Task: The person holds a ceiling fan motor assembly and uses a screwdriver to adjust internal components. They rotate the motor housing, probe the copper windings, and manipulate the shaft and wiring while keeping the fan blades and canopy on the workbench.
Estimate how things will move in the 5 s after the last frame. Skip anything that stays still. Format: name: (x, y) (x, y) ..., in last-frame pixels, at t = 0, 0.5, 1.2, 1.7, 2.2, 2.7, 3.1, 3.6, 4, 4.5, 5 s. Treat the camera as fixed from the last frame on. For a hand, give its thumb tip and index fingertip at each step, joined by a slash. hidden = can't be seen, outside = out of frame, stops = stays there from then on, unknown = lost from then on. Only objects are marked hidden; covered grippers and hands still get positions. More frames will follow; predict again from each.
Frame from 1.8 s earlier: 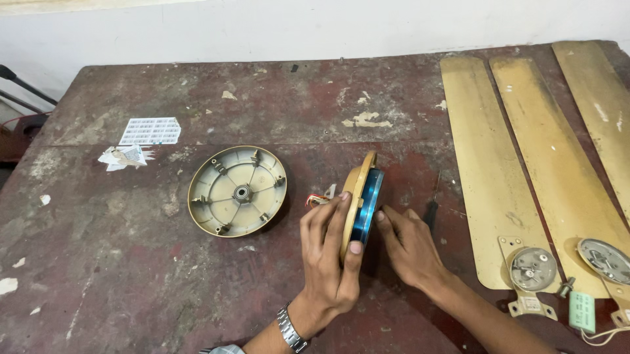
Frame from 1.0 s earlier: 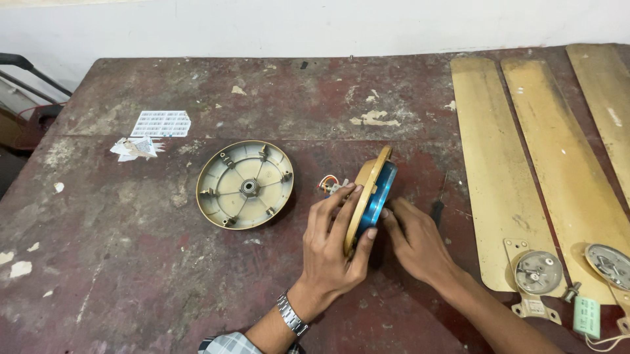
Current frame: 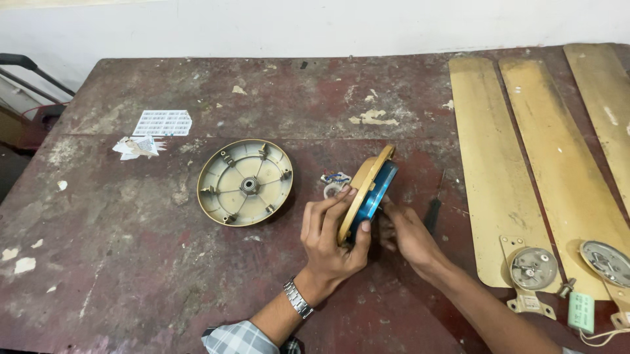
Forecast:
left hand: (365, 218)/(351, 194) (351, 210)/(337, 190) (365, 219)/(345, 185) (332, 187)/(328, 163) (340, 189)/(327, 172) (338, 189)/(326, 175) (336, 187)/(325, 173) (337, 188)/(325, 174) (340, 184)/(328, 169) (343, 191)/(328, 176) (344, 188)/(325, 189)
right hand: (387, 201)/(377, 225) (382, 215)/(391, 207) (391, 203)/(401, 195) (366, 234)/(407, 139) (356, 240)/(386, 144) (353, 244)/(383, 146) (351, 242)/(383, 146) (351, 242)/(384, 146) (356, 242)/(386, 143) (366, 242)/(386, 139) (374, 246)/(385, 143)

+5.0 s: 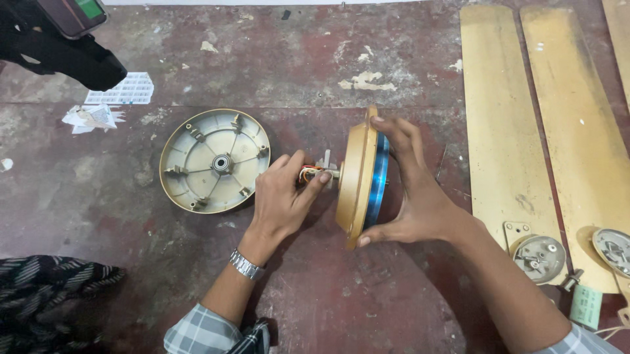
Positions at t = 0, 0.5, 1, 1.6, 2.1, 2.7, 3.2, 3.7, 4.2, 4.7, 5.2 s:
left hand: (328, 174)/(308, 172) (311, 168)/(313, 162) (318, 171)/(315, 169) (318, 169)/(316, 175) (315, 169)/(315, 169) (312, 175)/(307, 162) (312, 170)/(312, 169) (314, 168)/(312, 176) (314, 177)/(311, 164) (317, 174)/(303, 181) (322, 179)/(313, 172)
right hand: (360, 247)/(380, 122) (362, 245)/(383, 121) (365, 246)/(387, 121) (370, 247)/(389, 121) (358, 257)/(384, 119) (355, 254)/(380, 118) (355, 253)/(381, 120) (356, 255)/(378, 121) (358, 254)/(383, 120) (354, 246)/(391, 117) (354, 244)/(396, 115)

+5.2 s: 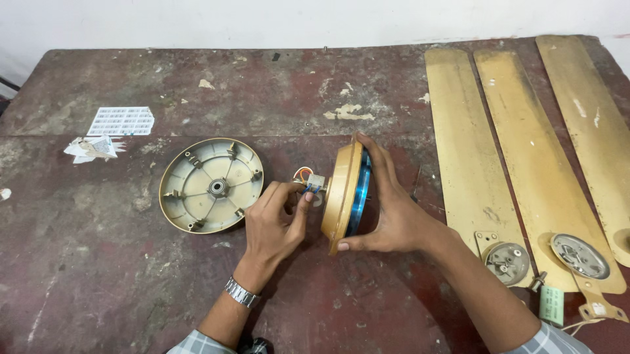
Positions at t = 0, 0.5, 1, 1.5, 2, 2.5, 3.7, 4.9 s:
gold and blue fan motor assembly: (346, 193) (346, 191) (347, 192) (349, 191) (347, 191) (331, 192) (342, 180) (338, 178)
left hand: (309, 194)/(300, 188) (305, 191)/(303, 189) (302, 192)/(300, 195) (301, 193)/(301, 193) (314, 194)/(300, 163) (278, 224)/(294, 179) (287, 184)/(288, 170) (287, 183)/(293, 179)
right hand: (340, 252)/(370, 135) (340, 247)/(365, 133) (339, 247)/(366, 133) (341, 244)/(368, 134) (332, 244)/(373, 132) (361, 172)/(372, 149) (399, 161)/(388, 159) (395, 162)/(394, 165)

